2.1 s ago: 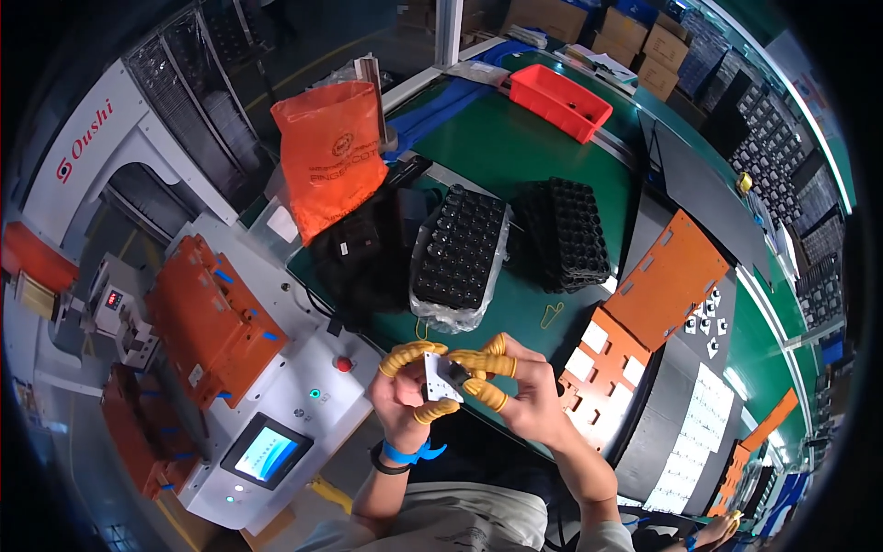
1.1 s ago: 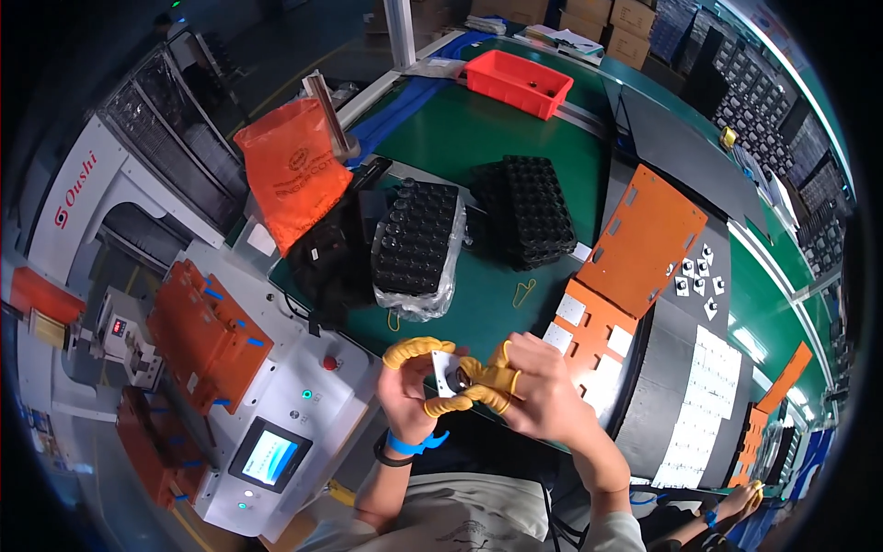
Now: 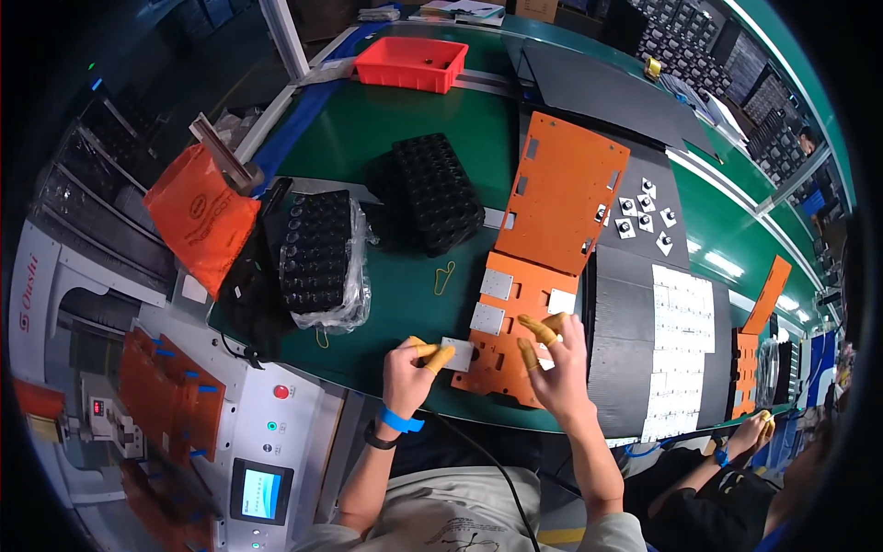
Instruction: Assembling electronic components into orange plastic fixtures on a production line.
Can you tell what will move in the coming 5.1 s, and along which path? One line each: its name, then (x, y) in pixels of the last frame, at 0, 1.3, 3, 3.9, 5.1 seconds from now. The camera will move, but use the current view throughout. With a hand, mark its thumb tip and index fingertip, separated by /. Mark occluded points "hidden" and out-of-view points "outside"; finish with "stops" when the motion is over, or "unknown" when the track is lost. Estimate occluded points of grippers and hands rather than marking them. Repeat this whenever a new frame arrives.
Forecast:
orange hinged fixture: (541, 265) (513, 328) (344, 213) (151, 388) (157, 384)
orange hinged fixture: (166, 393) (166, 393) (141, 409) outside (254, 530)
left hand: (448, 351)/(441, 346) (470, 390)/(455, 362) (140, 433)/(146, 425) outside outside
right hand: (525, 346)/(527, 318) (516, 419)/(541, 374) (464, 301)/(425, 256) (152, 394)/(155, 392) (282, 411)/(274, 400)

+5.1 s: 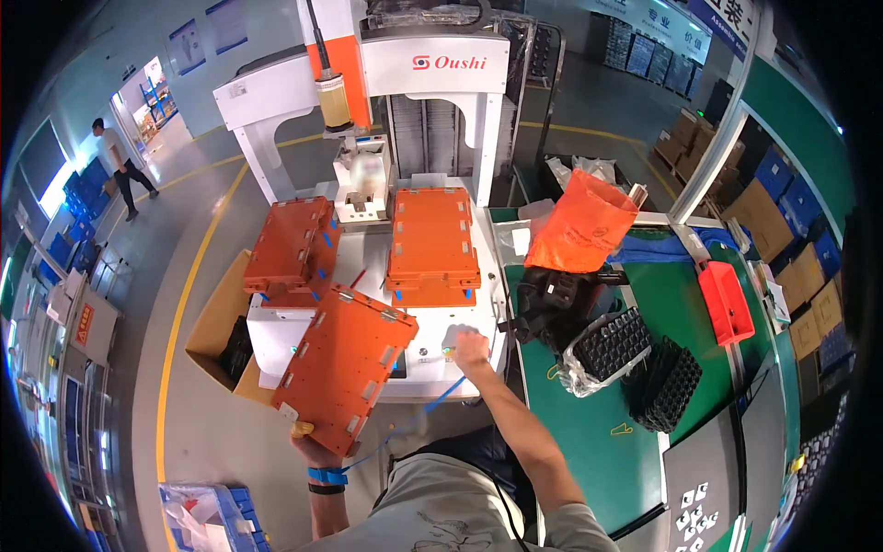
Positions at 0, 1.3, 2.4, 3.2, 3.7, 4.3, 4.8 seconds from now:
orange hinged fixture: (345, 367) (610, 477) (613, 488) (639, 480) (642, 471) stops
white square plate with black lens: hidden hidden hidden (631, 507) (631, 499) (715, 494) (718, 479)
white square plate with black lens: hidden hidden hidden (633, 521) (633, 521) (700, 495) (737, 474)
white square plate with black lens: hidden hidden hidden (632, 467) (627, 461) (635, 460) (657, 473)
white square plate with black lens: hidden hidden hidden (612, 474) (612, 474) (612, 474) (633, 465)
left hand: (303, 426)/(306, 390) (566, 473)/(583, 467) (557, 486)/(570, 463) (555, 486)/(568, 466) (627, 453)/(618, 446) (639, 449)/(636, 447) (648, 469)/(645, 484)
right hand: (447, 352)/(452, 341) (557, 498)/(592, 485) (567, 509)/(595, 498) (693, 477)/(692, 479) (637, 504)/(630, 513) (720, 497)/(714, 503) (732, 482)/(729, 487)

